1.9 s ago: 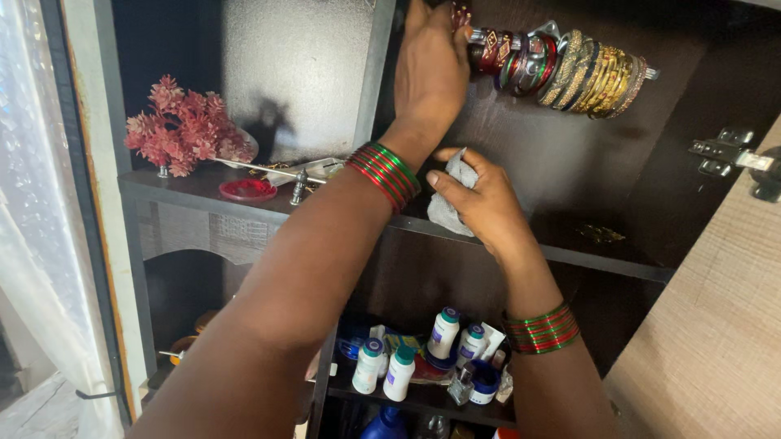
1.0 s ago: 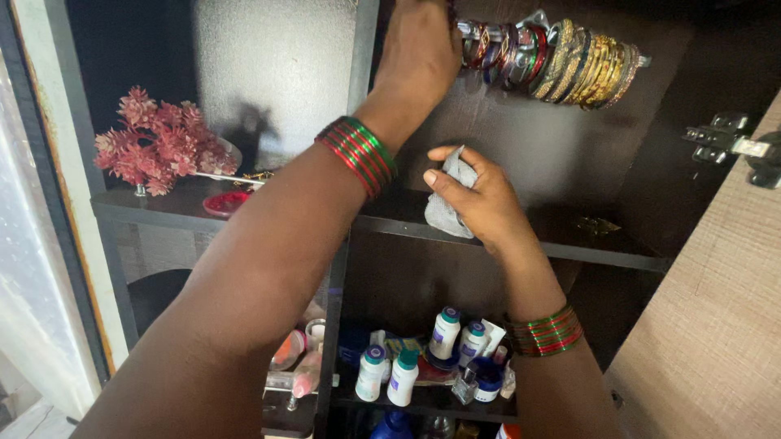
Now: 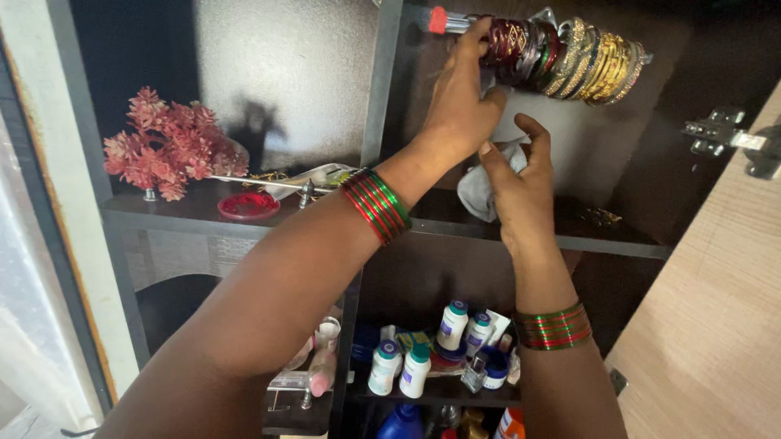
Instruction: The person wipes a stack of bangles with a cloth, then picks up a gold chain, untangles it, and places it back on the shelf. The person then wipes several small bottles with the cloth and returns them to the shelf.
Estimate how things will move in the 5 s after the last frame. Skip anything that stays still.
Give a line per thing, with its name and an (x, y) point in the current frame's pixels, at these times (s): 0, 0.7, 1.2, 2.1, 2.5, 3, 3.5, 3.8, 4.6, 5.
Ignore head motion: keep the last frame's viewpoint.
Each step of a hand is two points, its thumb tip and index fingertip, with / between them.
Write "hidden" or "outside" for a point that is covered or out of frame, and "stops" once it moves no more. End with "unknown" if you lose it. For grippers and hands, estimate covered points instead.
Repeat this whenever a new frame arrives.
grey cloth: (484, 183) (509, 151) (494, 174) (488, 176) (485, 187) (485, 187) (485, 187) hidden hidden hidden
gold chain with black beads and pendant: (600, 217) (600, 217) (600, 217) (589, 220) (586, 225) (549, 430) outside outside outside outside
bunch of maroon bangles: (500, 44) (455, 55) (455, 55) hidden hidden hidden hidden hidden hidden hidden
left hand: (497, 92)/(481, 17) (486, 157)/(469, 84) (454, 198)/(470, 174) (475, 207)/(463, 158) (477, 203)/(477, 166) outside/(547, 387) outside outside outside outside
right hand: (483, 147)/(512, 117) (484, 142)/(486, 131) (520, 127)/(479, 128) (576, 214)/(568, 205) (588, 209)/(582, 201) (557, 413)/(549, 401) outside outside outside outside

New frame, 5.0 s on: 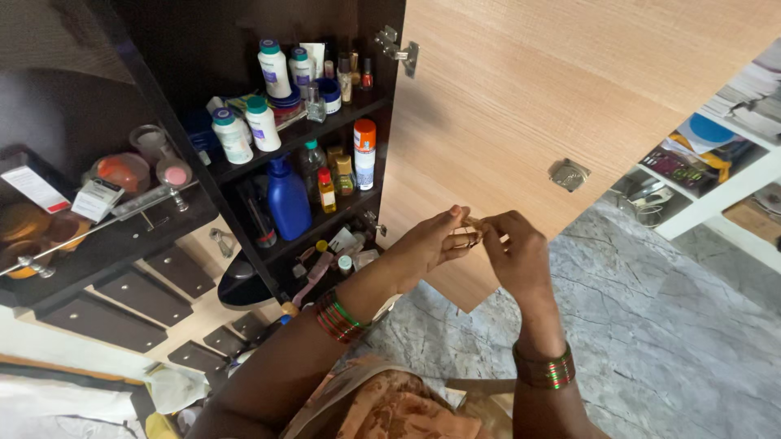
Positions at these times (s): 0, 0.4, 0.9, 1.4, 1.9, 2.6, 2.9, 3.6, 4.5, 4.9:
gold chain with black beads and pendant: (471, 234) (483, 246) (496, 244) (518, 248) (521, 240) (519, 241) (475, 256) (471, 266) (487, 224) (502, 210)
left hand: (454, 209)/(468, 215) (478, 232)/(483, 220) (501, 236)/(498, 243) (509, 239)/(517, 235) (519, 254)/(524, 246) (515, 212)/(507, 211) (511, 216)/(498, 219) (489, 216)/(481, 221) (501, 175)/(517, 176) (494, 167)/(506, 147)
right hand: (488, 227)/(484, 222) (517, 210)/(506, 217) (517, 222)/(508, 212) (551, 220)/(540, 218) (541, 217)/(531, 214) (544, 228)/(522, 205) (507, 225)/(486, 231) (499, 212)/(478, 209) (500, 223)/(484, 217) (508, 233)/(496, 231)

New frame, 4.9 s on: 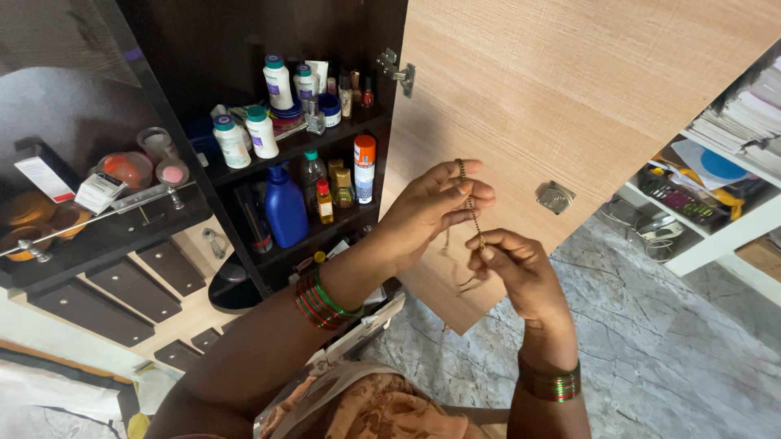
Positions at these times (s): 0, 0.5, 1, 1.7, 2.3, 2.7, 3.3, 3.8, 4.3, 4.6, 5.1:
gold chain with black beads and pendant: (475, 226) (495, 270) (499, 262) (473, 263) (491, 247) (501, 255) (477, 279) (495, 263) (502, 243) (503, 238) (457, 266)
left hand: (465, 183)/(481, 165) (489, 264)/(501, 233) (490, 261)/(485, 256) (490, 247)/(484, 250) (466, 238)/(464, 249) (458, 255)/(464, 256) (489, 249)/(497, 257) (478, 272)/(489, 277) (452, 238)/(460, 254) (448, 220)/(455, 238) (467, 225)/(471, 237)
right hand: (483, 249)/(472, 247) (505, 256)/(494, 254) (516, 261)/(512, 254) (491, 253)/(480, 234) (544, 227)/(530, 233) (563, 229)/(550, 233) (500, 246)/(494, 246) (545, 219)/(539, 216) (588, 213)/(581, 213) (591, 216)/(584, 215) (486, 270)/(479, 261)

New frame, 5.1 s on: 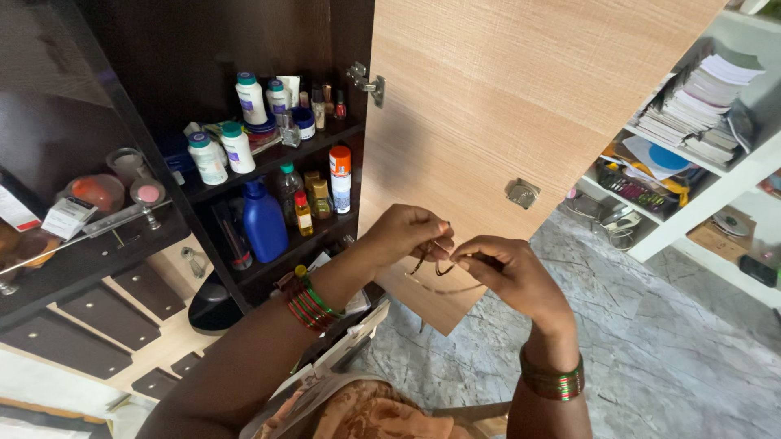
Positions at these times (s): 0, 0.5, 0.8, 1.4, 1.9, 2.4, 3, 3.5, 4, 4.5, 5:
gold chain with black beads and pendant: (437, 262) (436, 282) (443, 273) (444, 243) (438, 228) (456, 270) (466, 254) (442, 203) (441, 226) (460, 259) (467, 236)
left hand: (443, 223)/(448, 234) (449, 236)/(455, 257) (459, 244)/(459, 260) (453, 207)/(461, 221) (438, 183)/(448, 182) (472, 225)/(478, 254) (473, 210)/(481, 250) (421, 151)/(452, 160) (448, 192)/(453, 202) (471, 228)/(469, 247) (473, 238)/(463, 251)
right hand: (464, 263)/(457, 255) (457, 249)/(460, 245) (463, 248)/(469, 243) (471, 238)/(460, 235) (450, 258)/(442, 254) (477, 248)/(478, 255) (498, 223)/(488, 246) (454, 232)/(443, 231) (457, 242)/(447, 231) (467, 232)/(464, 217) (479, 237)/(476, 208)

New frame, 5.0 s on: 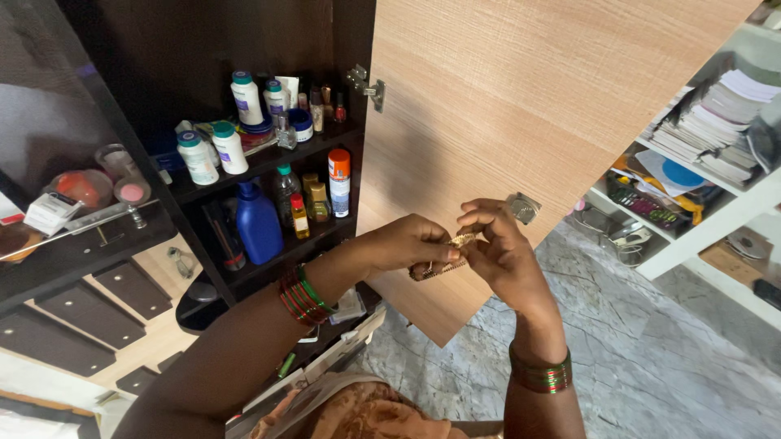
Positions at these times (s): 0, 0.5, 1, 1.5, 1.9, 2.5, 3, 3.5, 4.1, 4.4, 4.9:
gold chain with black beads and pendant: (451, 251) (447, 236) (442, 237) (418, 254) (340, 287) (280, 293) (261, 170) outside outside outside outside
left hand: (459, 254)/(448, 266) (454, 234)/(452, 242) (443, 238)/(448, 241) (389, 281)/(402, 274) (305, 316)/(332, 254) (265, 306)/(288, 275) (269, 189)/(275, 178) outside outside outside outside
right hand: (464, 253)/(462, 223) (458, 245)/(440, 243) (456, 248)/(441, 243) (437, 262)/(425, 258) (319, 309)/(317, 299) (263, 284)/(257, 255) (254, 151)/(248, 125) outside outside outside outside

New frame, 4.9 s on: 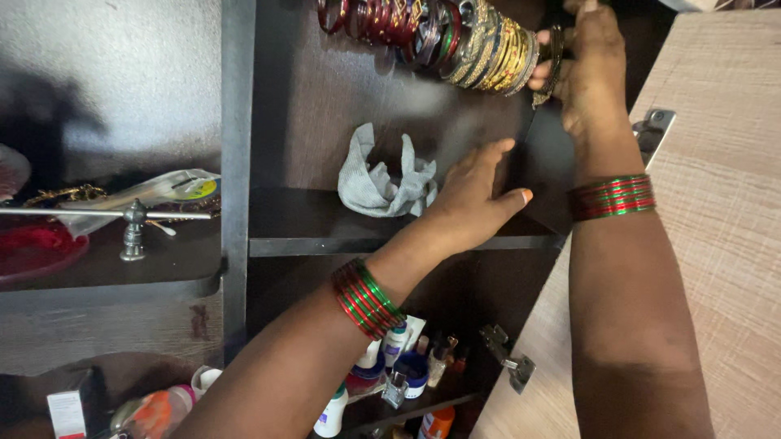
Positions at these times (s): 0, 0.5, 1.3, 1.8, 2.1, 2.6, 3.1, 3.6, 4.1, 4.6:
grey cloth: (386, 182) (386, 182) (386, 182) (386, 182) (357, 180) (407, 174) (447, 170) (480, 166) (474, 183) (455, 187)
gold chain with black beads and pendant: (550, 63) (500, 100) stops
left hand: (526, 194)/(508, 138) (517, 188)/(506, 137) (519, 204)/(520, 196) (508, 225)/(507, 220) (431, 261)/(428, 250) (378, 199)/(354, 112) (365, 225)/(354, 162) (409, 241)/(404, 213) (475, 243)/(470, 199) (470, 224)/(478, 194)
right hand: outside/(567, 5) outside/(545, 21) (583, 13)/(580, 14) (484, 135)/(470, 133) (408, 223)/(384, 178) (313, 160)/(308, 125) (364, 198)/(356, 184) (508, 189)/(497, 165) (492, 198)/(489, 193) (474, 212)/(470, 201)

